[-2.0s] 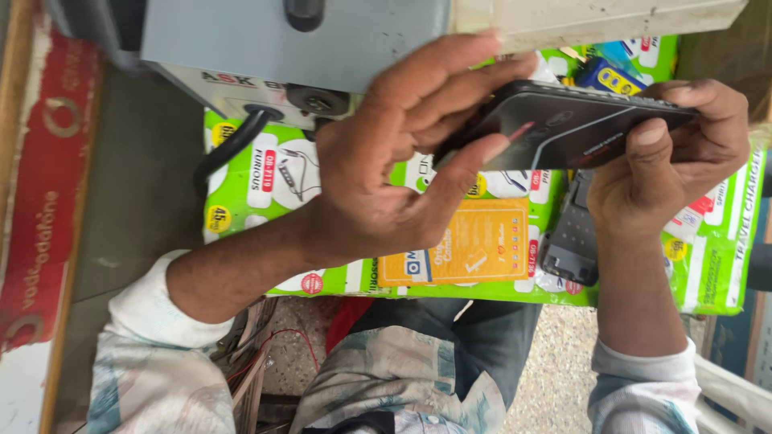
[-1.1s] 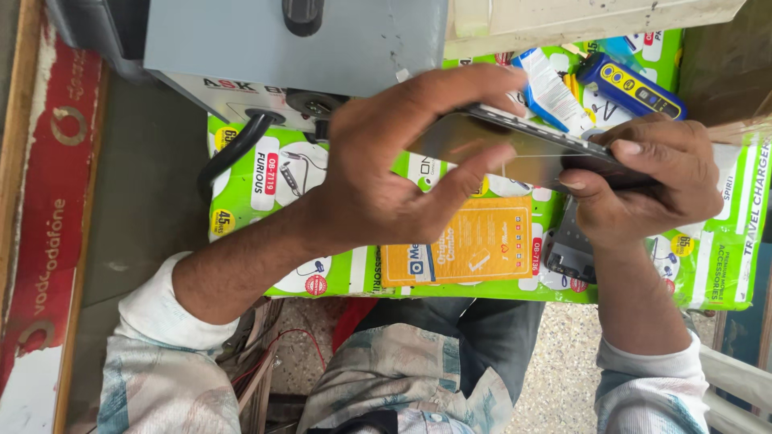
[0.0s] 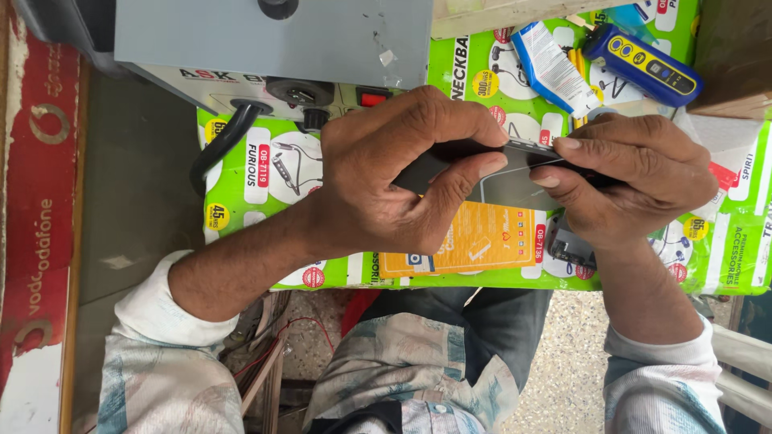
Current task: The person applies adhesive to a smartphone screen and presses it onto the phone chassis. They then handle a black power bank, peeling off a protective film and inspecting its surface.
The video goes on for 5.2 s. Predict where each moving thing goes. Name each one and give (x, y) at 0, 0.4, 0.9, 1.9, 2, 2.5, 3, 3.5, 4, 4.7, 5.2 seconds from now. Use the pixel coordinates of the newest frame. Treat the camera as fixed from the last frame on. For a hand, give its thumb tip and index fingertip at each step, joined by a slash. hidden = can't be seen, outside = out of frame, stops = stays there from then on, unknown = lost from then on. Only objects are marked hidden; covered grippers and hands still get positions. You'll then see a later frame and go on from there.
smartphone with black screen and open back: (507, 172) (505, 173) (509, 158) (500, 145) (498, 145) (544, 107) (539, 111) (534, 129) (521, 94) (514, 94) (507, 87)
left hand: (494, 155)/(485, 130) (497, 155)/(485, 128) (480, 131)/(466, 110) (457, 113)/(440, 85) (459, 112)/(442, 85) (488, 186)/outside (491, 190)/outside (506, 212)/(467, 36) (476, 150)/(433, 13) (477, 152)/(438, 8) (485, 165)/(426, 3)
right hand: (536, 172)/(574, 140) (537, 166)/(574, 131) (543, 161)/(585, 127) (550, 156)/(598, 118) (554, 156)/(599, 119) (621, 88)/(618, 87) (611, 92)/(607, 90) (584, 112)/(578, 112) (658, 219)/(702, 130) (574, 196)/(619, 165) (558, 157)/(563, 144)

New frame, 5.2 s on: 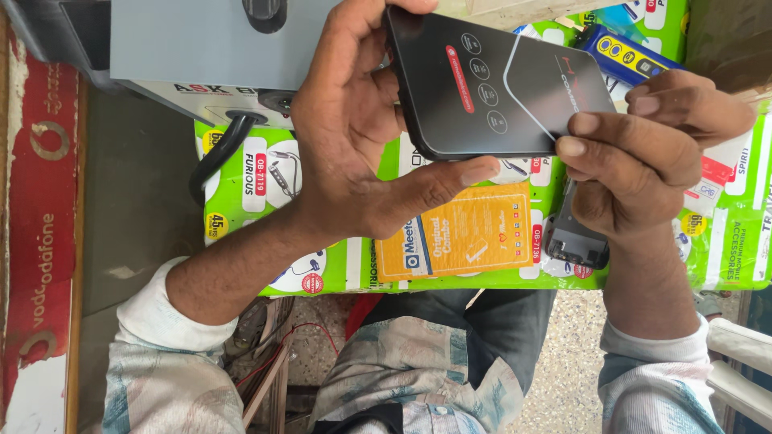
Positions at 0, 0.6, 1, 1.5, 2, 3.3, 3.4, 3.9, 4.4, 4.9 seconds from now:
smartphone with black screen and open back: (497, 90) (511, 105) (520, 112) (557, 72) (530, 131) (546, 139) (527, 150) (545, 138) (534, 196) (474, 137)
left hand: (477, 169)/(413, 13) (507, 185)/(452, 48) (504, 196)/(473, 56) (478, 115)/(481, 42) (448, 105)/(465, 79) (449, 134)/(458, 114) (448, 151)/(445, 122) (433, 244)/(456, 175) (491, 192)/(534, 119) (459, 104)/(495, 42)
right hand: (552, 158)/(556, 145) (521, 159)/(539, 150) (529, 154)/(537, 155) (536, 153)/(537, 145) (568, 131)/(624, 82) (566, 149)/(661, 135) (559, 144)/(646, 136) (576, 152)/(601, 156) (572, 167)/(610, 187) (533, 127)/(553, 123)

